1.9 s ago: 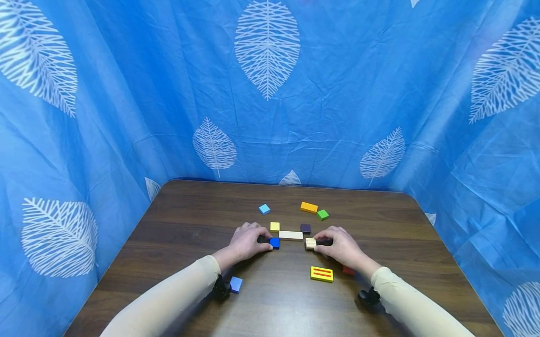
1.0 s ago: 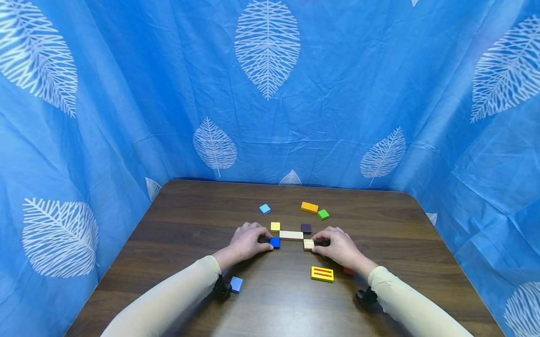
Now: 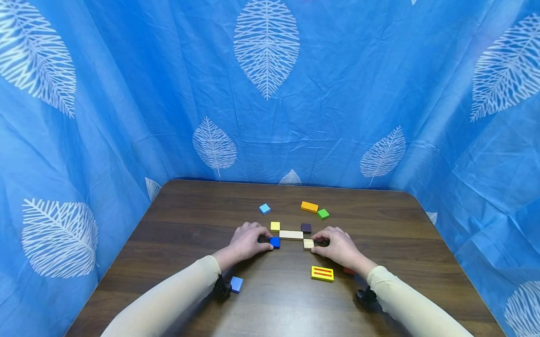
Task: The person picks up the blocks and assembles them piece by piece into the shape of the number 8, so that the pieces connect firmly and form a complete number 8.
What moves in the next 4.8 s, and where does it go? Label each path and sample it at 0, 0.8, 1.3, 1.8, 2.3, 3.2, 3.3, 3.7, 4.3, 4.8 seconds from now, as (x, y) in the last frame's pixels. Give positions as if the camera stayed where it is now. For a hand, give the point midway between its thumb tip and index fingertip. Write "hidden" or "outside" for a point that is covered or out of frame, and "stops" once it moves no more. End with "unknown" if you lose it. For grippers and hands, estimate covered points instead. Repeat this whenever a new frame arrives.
right hand: (313, 246) (313, 247) (313, 247) (313, 247) (318, 247) (338, 247) (341, 248) (349, 257) (356, 267) (356, 269)

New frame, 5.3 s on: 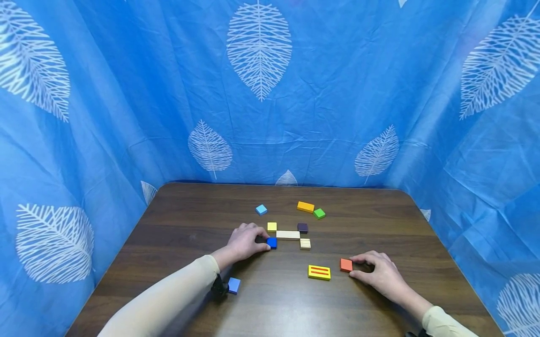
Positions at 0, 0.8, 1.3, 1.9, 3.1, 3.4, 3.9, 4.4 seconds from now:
red-orange square block: (346, 265) (346, 265) (345, 265) (334, 255) (304, 253) stops
right hand: (352, 268) (351, 268) (351, 268) (340, 259) (311, 259) stops

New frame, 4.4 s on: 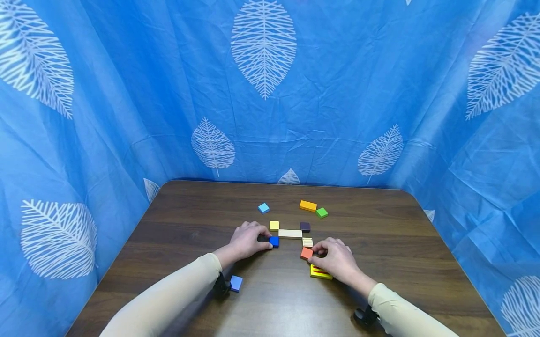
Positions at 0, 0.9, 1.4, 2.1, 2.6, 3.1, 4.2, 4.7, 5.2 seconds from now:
left hand: (273, 244) (273, 243) (273, 243) (273, 243) (274, 243) (273, 243) (261, 239) (240, 266) (235, 282)

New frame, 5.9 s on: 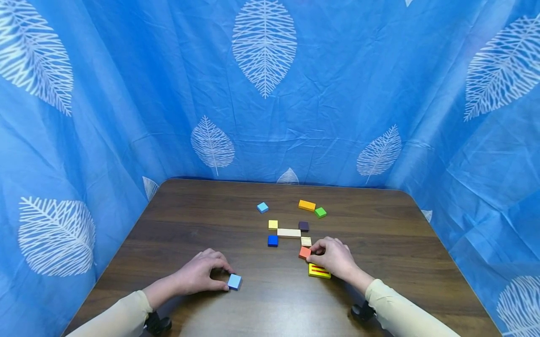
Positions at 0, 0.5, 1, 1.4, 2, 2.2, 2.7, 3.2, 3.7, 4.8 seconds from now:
light blue square block: (235, 282) (235, 281) (247, 272) (261, 263) (271, 256) (273, 254) stops
left hand: (233, 284) (233, 284) (245, 274) (258, 266) (270, 260) (271, 259) stops

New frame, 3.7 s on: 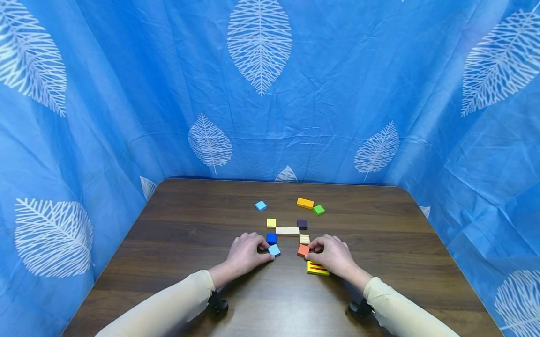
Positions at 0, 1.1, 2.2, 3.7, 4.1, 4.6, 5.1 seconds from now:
right hand: (309, 255) (309, 254) (309, 254) (314, 253) (320, 254) (323, 263) (327, 269)

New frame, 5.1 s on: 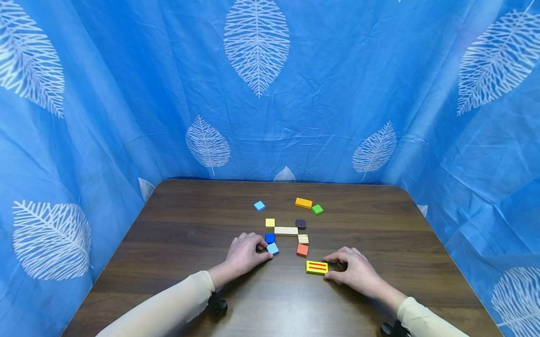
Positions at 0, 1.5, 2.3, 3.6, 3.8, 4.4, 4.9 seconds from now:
yellow block with red stripes: (316, 267) (316, 267) (306, 262) (288, 260) stops
right hand: (325, 269) (327, 272) (316, 266) (299, 264) stops

